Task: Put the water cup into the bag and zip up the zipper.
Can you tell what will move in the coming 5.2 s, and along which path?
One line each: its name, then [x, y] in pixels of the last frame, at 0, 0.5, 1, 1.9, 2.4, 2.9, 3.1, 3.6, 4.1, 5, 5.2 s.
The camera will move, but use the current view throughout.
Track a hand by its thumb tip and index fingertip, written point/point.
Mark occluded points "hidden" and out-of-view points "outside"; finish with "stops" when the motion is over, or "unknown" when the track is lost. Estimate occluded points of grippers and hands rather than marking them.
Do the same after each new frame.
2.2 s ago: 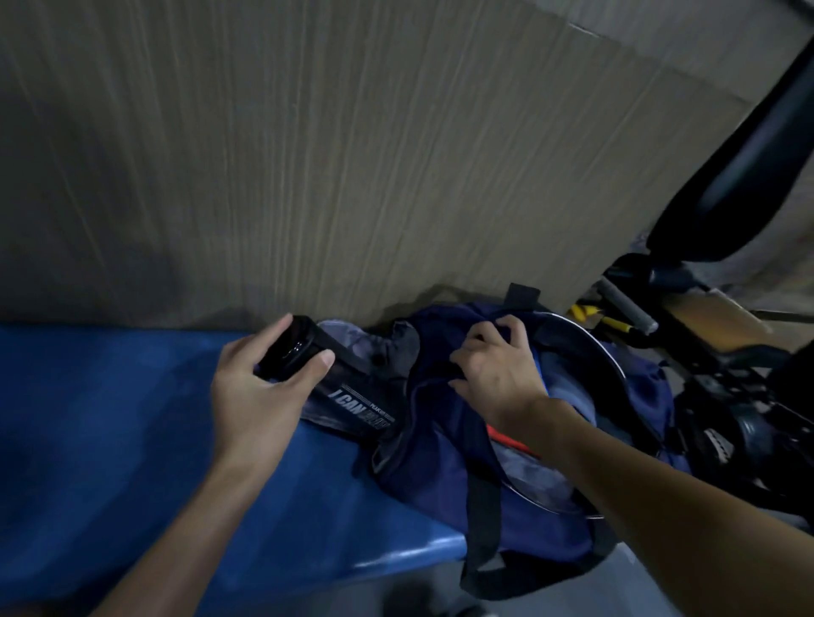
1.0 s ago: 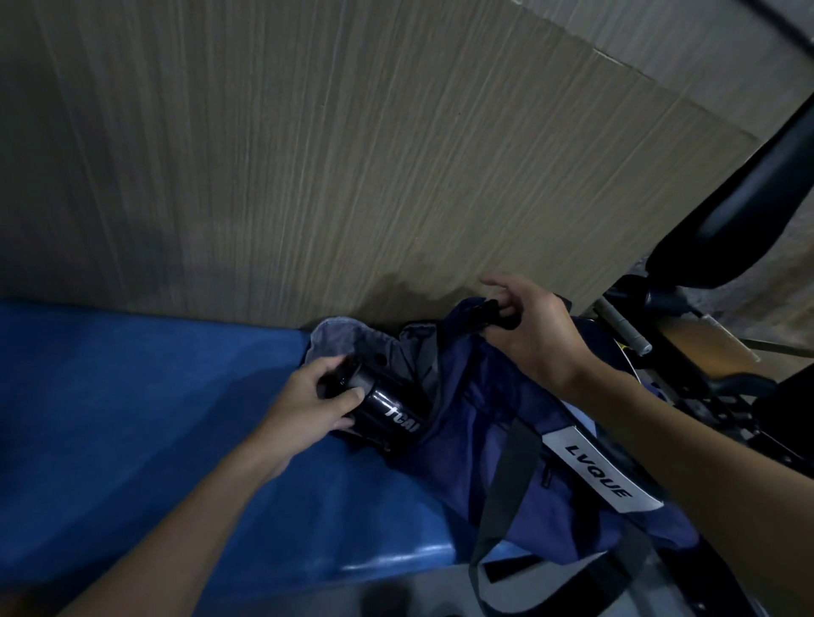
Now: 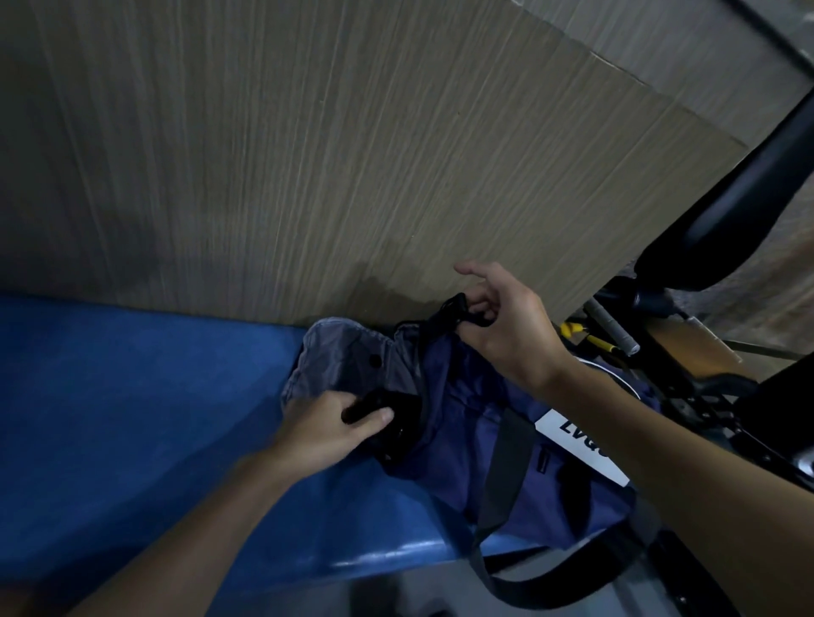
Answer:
black water bottle with white lettering: [384, 417] [393, 432] [399, 439] hidden hidden hidden hidden hidden hidden hidden hidden
navy LVQUE duffel bag: [521, 433] [523, 434] [526, 435] [570, 453] [538, 438] [553, 442] [572, 438] [568, 433] [547, 426] [559, 428] [560, 428]
left hand: [389, 414]/[362, 432] [404, 451]/[397, 412] [418, 460]/[414, 411] [572, 413]/[577, 377] [663, 453]/[668, 435] [670, 451]/[669, 447] [695, 455]/[669, 464] [666, 445]/[668, 456] [668, 449]/[665, 436] [666, 453]/[676, 451] [667, 454]/[683, 455]
right hand: [460, 326]/[452, 268] [459, 332]/[451, 272] [458, 337]/[452, 278] [585, 397]/[589, 368] [637, 465]/[648, 466] [662, 477]/[666, 457] [686, 467]/[715, 450] [686, 474]/[718, 434] [661, 463]/[665, 446] [665, 472]/[666, 438] [657, 463]/[660, 440]

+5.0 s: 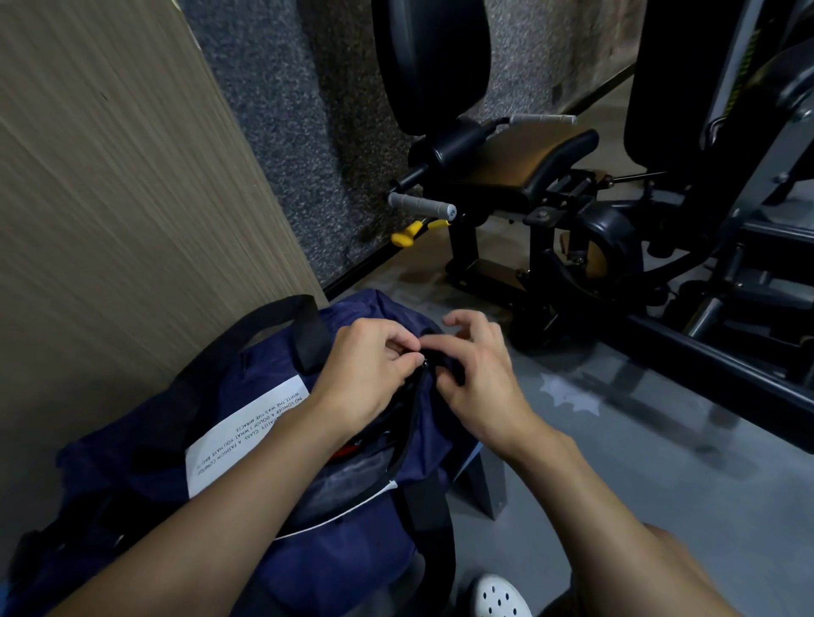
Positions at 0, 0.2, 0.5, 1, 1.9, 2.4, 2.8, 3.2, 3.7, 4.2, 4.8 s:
navy LVQUE duffel bag: [252, 468] [250, 469] [256, 467] [265, 477] [260, 486] [255, 485] [262, 481] [262, 478] [257, 476] [247, 486] [247, 483]
left hand: [420, 357]/[422, 351] [415, 363]/[417, 357] [406, 365]/[408, 356] [366, 368]/[375, 361] [256, 412]/[263, 407] [207, 437]/[216, 433] [176, 458]/[180, 454] [125, 484]/[130, 479] [41, 520]/[43, 514] outside outside
right hand: [442, 372]/[415, 340] [433, 368]/[416, 344] [438, 354]/[429, 349] [392, 363]/[388, 352] [282, 413]/[285, 385] [247, 420]/[248, 408] [214, 447]/[219, 428] [180, 462]/[180, 443] [147, 468]/[150, 452] [108, 500]/[120, 488] [112, 503]/[120, 493]

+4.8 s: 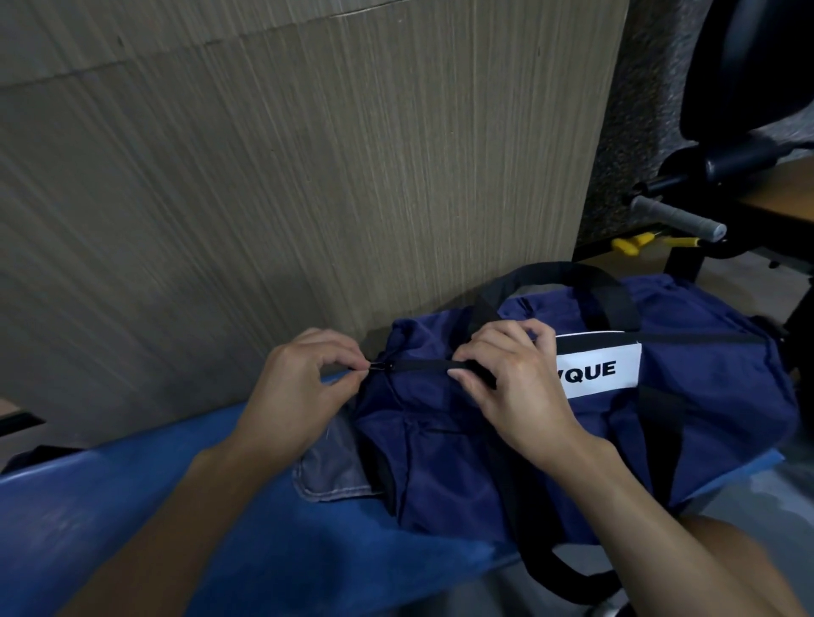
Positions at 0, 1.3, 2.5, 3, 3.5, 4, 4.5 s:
navy LVQUE duffel bag: [572, 401] [549, 399] [542, 399] [539, 404] [528, 409] [521, 410] [498, 421]
left hand: [361, 374]/[369, 371] [402, 511]/[392, 479] [379, 482]/[386, 472] [377, 476]/[379, 465] [373, 468]/[374, 462] [368, 468]/[365, 468] [350, 453]/[352, 450]
right hand: [452, 369]/[456, 364] [436, 520]/[428, 482] [404, 499]/[421, 480] [395, 481]/[410, 485] [405, 499]/[413, 499] [396, 471]/[402, 473] [365, 453]/[388, 442]

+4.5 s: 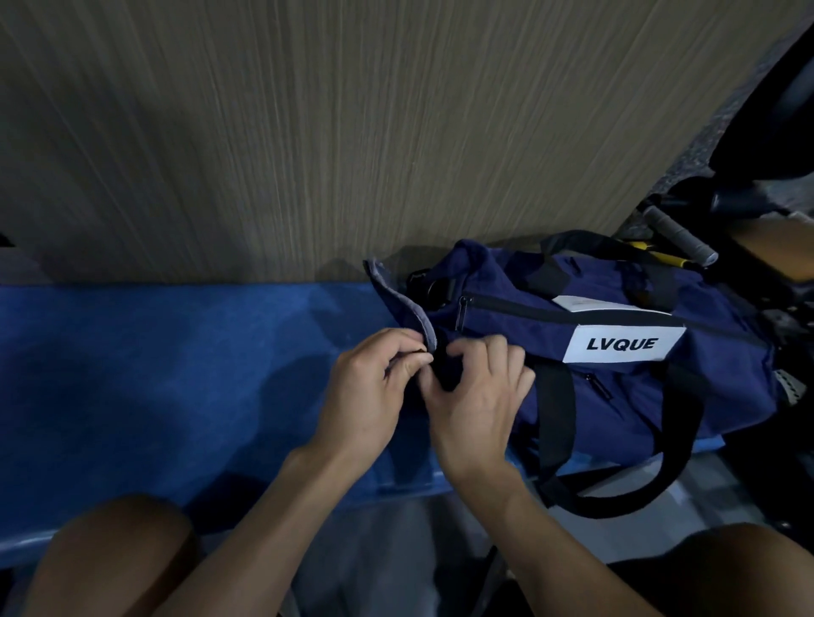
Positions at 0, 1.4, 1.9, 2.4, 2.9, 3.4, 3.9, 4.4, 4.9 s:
navy LVQUE duffel bag: [588, 356] [577, 363] [574, 357] [576, 358] [565, 358] [558, 360] [560, 363] [574, 367] [576, 373]
left hand: [421, 353]/[423, 352] [388, 292]/[389, 294] [385, 269]/[388, 275] [394, 263]/[394, 269] [385, 266]/[387, 273] [375, 285]/[372, 291] [374, 302]/[366, 312] [483, 279]/[481, 283] [563, 380]/[557, 345]
right hand: [428, 358]/[451, 354] [409, 350]/[423, 342] [417, 322]/[432, 322] [419, 318]/[438, 294] [422, 290]/[426, 296] [444, 305]/[447, 308] [441, 310]/[446, 311] [547, 320]/[528, 313] [668, 358]/[661, 319]

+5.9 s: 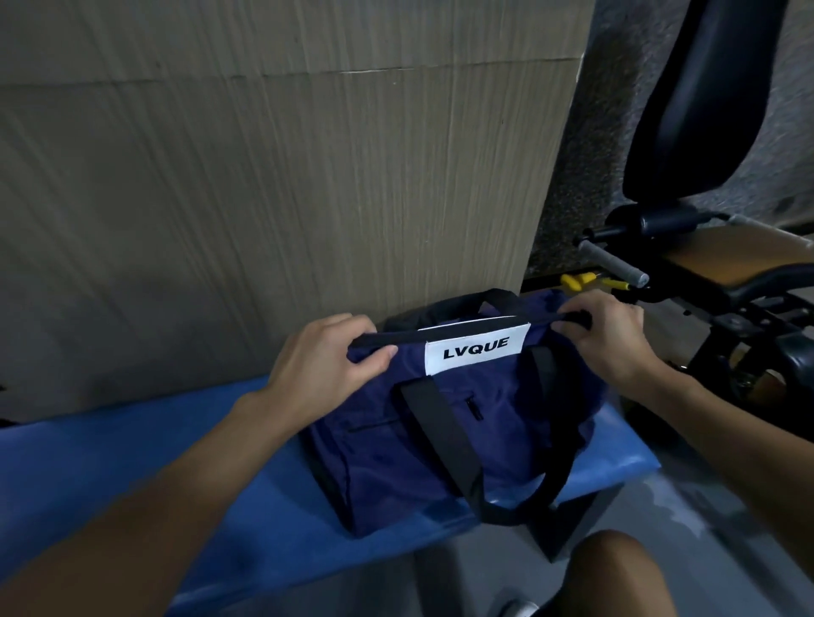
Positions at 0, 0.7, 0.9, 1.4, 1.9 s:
navy LVQUE duffel bag: [455, 413] [296, 394] [255, 389] [277, 421] [290, 422]
left hand: [393, 346]/[373, 353] [203, 303]/[195, 306] [158, 290]/[152, 305] [186, 362]/[191, 362] [193, 390]/[197, 362]
right hand: [553, 323]/[554, 318] [401, 272]/[409, 272] [363, 279]/[371, 280] [371, 361]/[385, 338] [374, 383]/[385, 338]

